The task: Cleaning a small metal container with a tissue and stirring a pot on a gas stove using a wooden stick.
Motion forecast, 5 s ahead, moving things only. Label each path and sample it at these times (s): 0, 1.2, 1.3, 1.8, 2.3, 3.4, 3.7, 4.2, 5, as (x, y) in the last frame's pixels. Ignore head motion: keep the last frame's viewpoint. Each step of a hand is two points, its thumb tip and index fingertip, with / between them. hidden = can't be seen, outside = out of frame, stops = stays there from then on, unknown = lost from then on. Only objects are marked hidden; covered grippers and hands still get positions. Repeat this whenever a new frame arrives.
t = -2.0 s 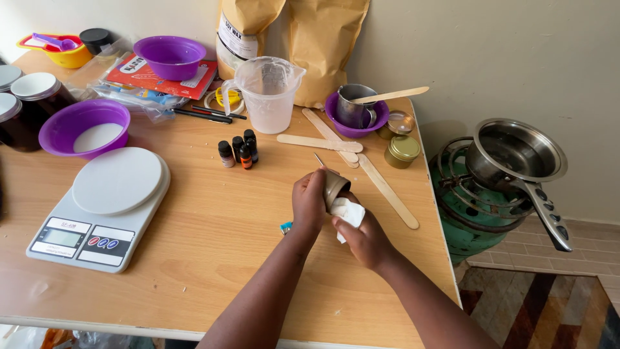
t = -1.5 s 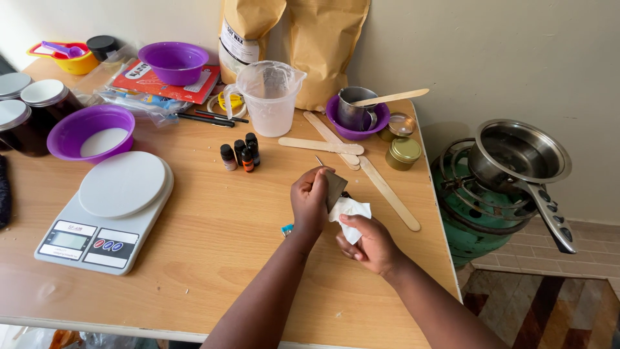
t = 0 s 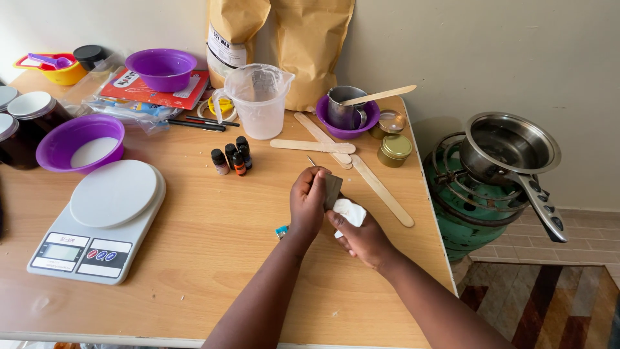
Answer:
small round metal tin: (330, 189) (330, 191) (330, 189) (335, 190) (336, 183) (311, 172) (327, 186) (323, 185) (317, 187)
white tissue: (349, 213) (340, 220) (342, 217) (359, 204) (361, 202) (360, 182) (375, 177) (358, 191) (350, 200)
left hand: (321, 172)/(331, 173) (318, 169)/(327, 185) (316, 169)/(323, 190) (333, 175)/(329, 168) (325, 168)/(330, 179) (294, 162)/(299, 159) (313, 167)/(335, 170) (307, 167)/(334, 167) (303, 162)/(337, 170)
right hand: (329, 209)/(329, 214) (329, 220)/(318, 206) (328, 220)/(321, 209) (344, 198)/(343, 212) (342, 198)/(341, 195) (368, 174)/(366, 189) (404, 165)/(379, 171) (374, 180)/(368, 169) (380, 172)/(357, 178)

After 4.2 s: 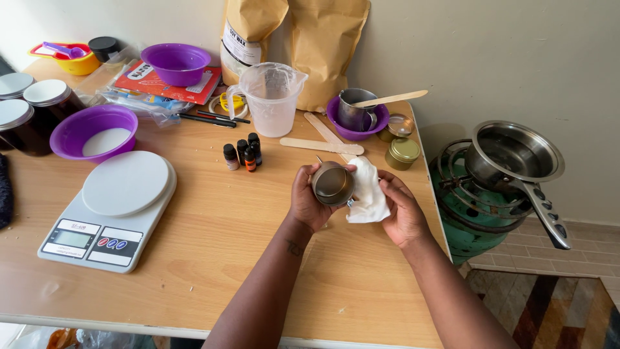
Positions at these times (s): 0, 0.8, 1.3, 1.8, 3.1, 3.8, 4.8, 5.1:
small round metal tin: (332, 184) (327, 185) (313, 172) (316, 172) (343, 193) (355, 179) (355, 183) (362, 176)
white tissue: (366, 191) (359, 199) (367, 187) (374, 183) (349, 191) (373, 188) stops
left hand: (317, 165)/(344, 166) (315, 160)/(348, 169) (296, 159)/(327, 156) (299, 160)/(327, 158) (335, 176)/(337, 192) (352, 175)/(329, 152) (361, 189)/(336, 155) (345, 171)/(341, 172)
right hand: (382, 181)/(377, 170) (390, 173)/(367, 179) (378, 188)/(376, 173) (403, 171)/(387, 168) (344, 228)/(343, 225) (358, 199)/(361, 188) stops

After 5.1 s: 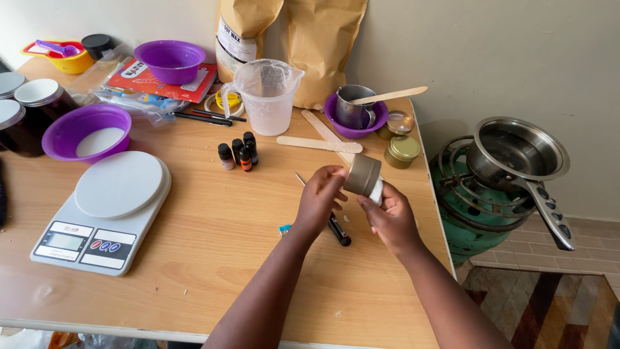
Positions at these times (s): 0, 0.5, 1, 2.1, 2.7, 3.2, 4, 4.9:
small round metal tin: (362, 175) (352, 184) (359, 181) (345, 185) (354, 197) (369, 185) (355, 169) (361, 189)
white tissue: (377, 191) (360, 203) (374, 193) (403, 177) (373, 170) (388, 180) (374, 182) (370, 176)
left hand: (346, 171)/(342, 171) (354, 173)/(340, 170) (364, 190)/(343, 160) (332, 161)/(348, 179) (354, 174)/(350, 184) (360, 178)/(330, 163) (340, 172)/(343, 178) (365, 194)/(358, 204)
right hand: (360, 200)/(361, 192) (350, 209)/(344, 206) (396, 203)/(365, 171) (411, 184)/(412, 171) (370, 190)/(369, 171) (384, 190)/(385, 194) (365, 188)/(376, 192) (381, 188)/(373, 161)

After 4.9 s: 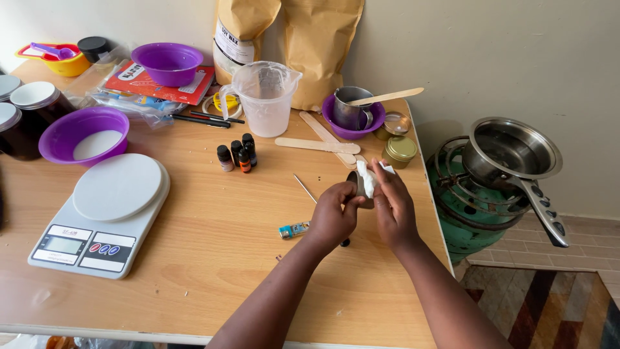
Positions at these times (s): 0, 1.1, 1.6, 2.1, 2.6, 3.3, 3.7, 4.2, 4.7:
small round metal tin: (359, 190) (370, 183) (357, 191) (351, 194) (368, 195) (369, 194) (354, 198) (370, 187) (353, 180)
white tissue: (368, 176) (365, 213) (372, 181) (356, 186) (372, 177) (373, 178) (358, 186) (379, 204) (367, 200)
left hand: (363, 195)/(356, 205) (353, 196)/(359, 204) (354, 187)/(354, 189) (353, 188)/(352, 188) (362, 201)/(360, 202) (367, 202)/(363, 203) (354, 188)/(353, 195) (361, 192)/(360, 196) (359, 193)/(360, 197)
right hand: (379, 189)/(371, 162) (399, 174)/(355, 192) (352, 220)/(364, 183) (348, 210)/(348, 177) (355, 220)/(359, 189) (356, 219)/(362, 183) (343, 212)/(353, 175) (351, 212)/(358, 199) (354, 210)/(356, 200)

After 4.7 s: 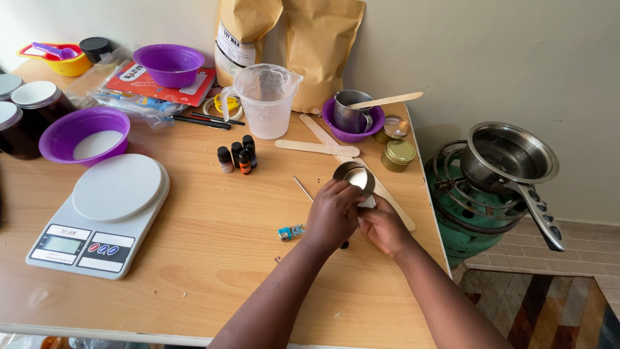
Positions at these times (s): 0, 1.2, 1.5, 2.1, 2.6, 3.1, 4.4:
small round metal tin: (354, 181) (362, 189) (360, 187) (348, 196) (348, 196) (351, 197) (360, 190)
white tissue: (367, 202) (384, 190) (388, 183) (358, 209) hidden hidden (375, 185)
left hand: (359, 194)/(360, 198) (370, 214)/(354, 175) (372, 202)/(347, 174) (340, 176)/(344, 193) (335, 174)/(343, 197) (351, 188)/(344, 178) (324, 166)/(349, 174)
right hand: (354, 211)/(356, 202) (372, 183)/(371, 182) (386, 183)/(394, 177) (363, 209)/(358, 220) (351, 228)/(343, 223) (349, 214)/(345, 214) (378, 187)/(378, 178)

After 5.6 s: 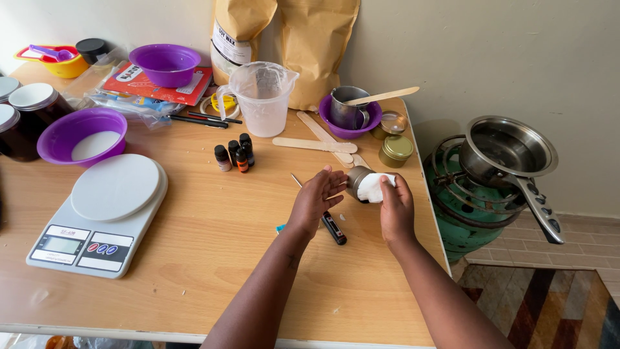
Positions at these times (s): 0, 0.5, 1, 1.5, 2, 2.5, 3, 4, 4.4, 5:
small round metal tin: (360, 182) (361, 183) (358, 180) (355, 168) stops
white tissue: (376, 187) (379, 186) (385, 189) (364, 199) (342, 197) (370, 191) (380, 188) (361, 186) (368, 195) (354, 188)
left hand: (330, 166)/(342, 172) (330, 167)/(341, 174) (337, 191)/(335, 165) (361, 199)/(364, 197) (342, 187)/(346, 192) (358, 205)/(378, 195) (365, 231)/(380, 197) (353, 205)/(348, 162) (365, 202)/(354, 201) (353, 185)/(350, 180)
right hand: (385, 178)/(379, 179) (387, 176)/(381, 174) (403, 178)/(401, 173) (357, 190)/(372, 179) (342, 202)/(336, 176) (372, 187)/(365, 189) (391, 182)/(370, 188) (367, 193)/(385, 169) (387, 186)/(405, 167) (352, 195)/(363, 177)

